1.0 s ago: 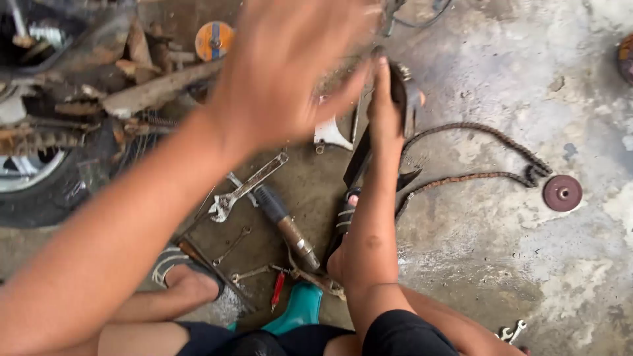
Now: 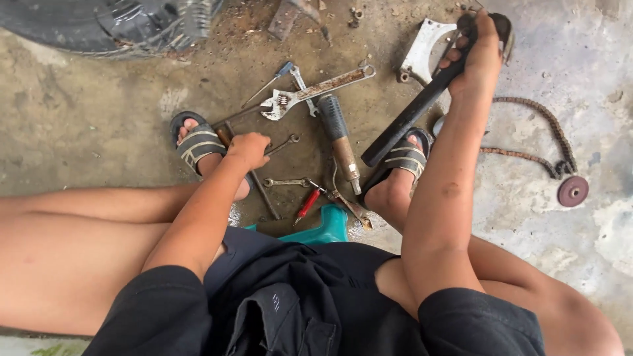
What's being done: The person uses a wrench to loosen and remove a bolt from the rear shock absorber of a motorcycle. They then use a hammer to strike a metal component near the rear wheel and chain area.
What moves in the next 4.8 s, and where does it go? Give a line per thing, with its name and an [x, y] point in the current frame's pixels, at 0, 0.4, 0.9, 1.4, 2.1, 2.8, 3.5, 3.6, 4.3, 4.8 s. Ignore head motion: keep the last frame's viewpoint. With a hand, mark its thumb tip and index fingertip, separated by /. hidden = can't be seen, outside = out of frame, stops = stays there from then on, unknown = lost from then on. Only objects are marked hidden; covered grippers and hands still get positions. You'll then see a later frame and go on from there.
claw hammer with black handle: [435, 89] [434, 93] [449, 104] [460, 85] [539, 102] [547, 114] [544, 111] [546, 114] [565, 123] [609, 167]
dark steel T-handle wrench: [249, 168] [248, 166] [251, 171] [285, 66] [615, 21] outside [622, 21] [627, 17] [628, 20] [628, 29]
left hand: [268, 158]/[263, 150] [247, 149]/[237, 129] [242, 129]/[231, 130] [288, 52]/[286, 37] [558, 22]/outside [579, 3]/outside [551, 23]/[598, 7] [554, 19]/[610, 1] [565, 15]/outside [572, 18]/outside
right hand: [480, 13]/[465, 28] [476, 18]/[466, 35] [518, 33]/[497, 48] [562, 53]/[528, 56] outside/[612, 78] outside/[609, 88] [599, 111]/[573, 88] [600, 111]/[574, 89] [615, 121]/[589, 99] outside

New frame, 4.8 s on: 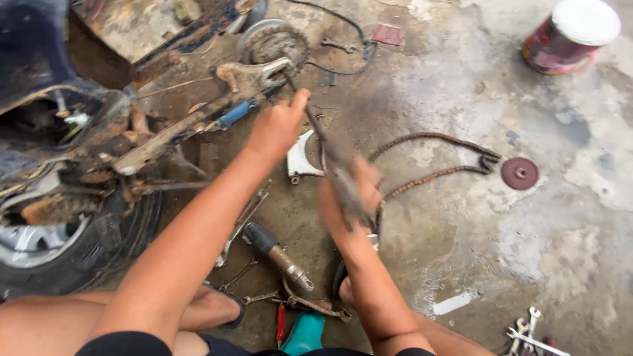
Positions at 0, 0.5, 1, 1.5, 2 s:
claw hammer with black handle: [344, 190] [363, 184] [354, 180] [384, 199] [346, 174]
right hand: [330, 163]/[355, 157] [386, 180]/[362, 171] [348, 163]/[348, 167] [446, 255]/[404, 210] [373, 143]/[342, 166]

